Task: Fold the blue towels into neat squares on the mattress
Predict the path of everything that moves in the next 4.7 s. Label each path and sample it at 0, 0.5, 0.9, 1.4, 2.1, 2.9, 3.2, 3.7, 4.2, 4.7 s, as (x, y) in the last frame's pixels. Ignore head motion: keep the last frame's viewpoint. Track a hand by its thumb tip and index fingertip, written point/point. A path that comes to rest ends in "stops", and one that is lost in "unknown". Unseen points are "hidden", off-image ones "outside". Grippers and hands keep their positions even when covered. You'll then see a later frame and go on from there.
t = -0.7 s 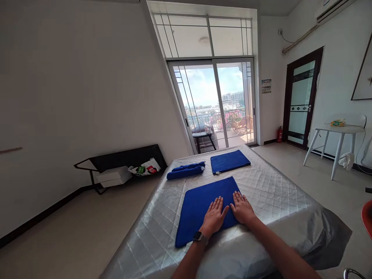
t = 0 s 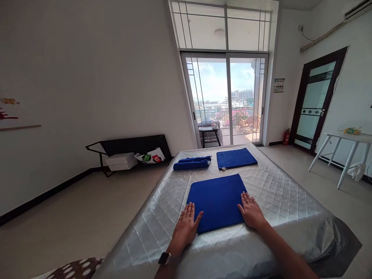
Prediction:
left hand: (200, 214)/(193, 205) (242, 199)/(238, 190) (209, 194)/(203, 189) (200, 196)/(194, 191) (223, 192)/(220, 184) (198, 189)/(192, 186) (199, 188)/(193, 185) (205, 186)/(199, 181) (227, 193)/(226, 185) (198, 195)/(194, 191)
right hand: (238, 204)/(240, 194) (239, 205)/(240, 194) (238, 205)/(241, 194) (231, 181)/(234, 175) (231, 180)/(233, 175) (231, 180)/(234, 174) (233, 181)/(234, 175) (233, 185)/(236, 178) stops

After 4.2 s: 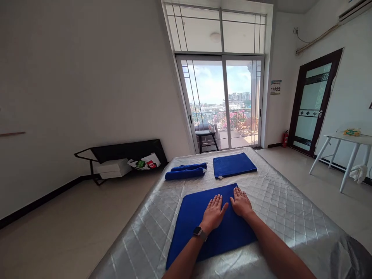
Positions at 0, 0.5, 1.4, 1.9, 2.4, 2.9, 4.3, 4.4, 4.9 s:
left hand: (225, 204)/(223, 195) (192, 208)/(188, 202) (194, 206)/(187, 199) (232, 209)/(230, 197) (195, 218)/(189, 209) (197, 219)/(190, 210) (169, 262)/(176, 249) (170, 266)/(177, 260) (174, 264)/(177, 267)
right hand: (230, 196)/(234, 187) (232, 195)/(235, 187) (231, 206)/(235, 195) (233, 207)/(234, 196) (232, 206)/(235, 195) (238, 225)/(239, 210) (241, 230)/(236, 216) (246, 234)/(241, 228) (256, 237)/(250, 238)

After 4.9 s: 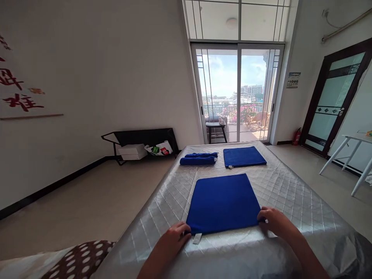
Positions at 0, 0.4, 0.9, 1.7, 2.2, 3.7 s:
folded blue towel: (223, 201) (223, 201) (224, 197) (246, 196) (243, 134) (243, 156)
left hand: (190, 233)/(192, 237) (188, 228)/(192, 232) (188, 224)/(189, 217) (200, 171)/(199, 168) (222, 124)/(220, 126) (205, 196)/(209, 198)
right hand: (262, 222)/(257, 223) (261, 211)/(256, 215) (266, 203)/(261, 202) (295, 169)/(285, 162) (270, 123)/(265, 123) (239, 162)/(238, 164)

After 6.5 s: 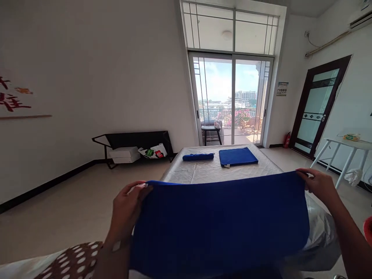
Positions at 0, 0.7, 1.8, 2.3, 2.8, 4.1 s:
long blue towel: (224, 223) (220, 183) (222, 195) stops
right hand: (294, 168)/(293, 170) (278, 181)/(277, 184) (255, 171)/(254, 171) (255, 174)/(254, 171) (255, 174)/(254, 171) (252, 171)/(250, 168)

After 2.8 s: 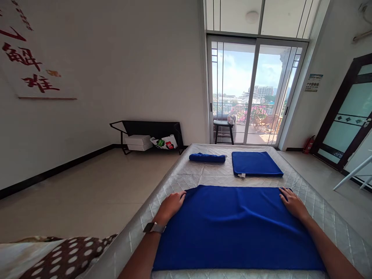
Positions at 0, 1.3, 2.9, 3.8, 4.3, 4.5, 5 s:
left hand: (184, 194)/(187, 192) (190, 191)/(188, 184) (191, 190)/(189, 183) (193, 193)/(194, 185) (193, 195)/(193, 186) stops
right hand: (279, 193)/(277, 188) (276, 190)/(273, 184) (269, 184)/(267, 178) (281, 194)/(281, 187) (287, 193)/(286, 190) (256, 190)/(253, 184) (211, 198)/(212, 189)

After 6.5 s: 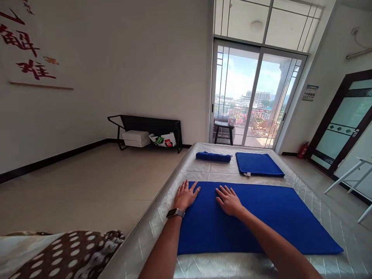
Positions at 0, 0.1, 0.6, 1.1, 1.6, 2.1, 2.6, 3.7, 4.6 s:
right hand: (216, 196)/(216, 188) (223, 196)/(222, 188) (286, 192)/(286, 185) (257, 190)/(258, 181) (230, 209)/(232, 198) (306, 202)/(310, 195) (222, 230)/(222, 211) (261, 204)/(259, 193) (285, 190)/(284, 185)

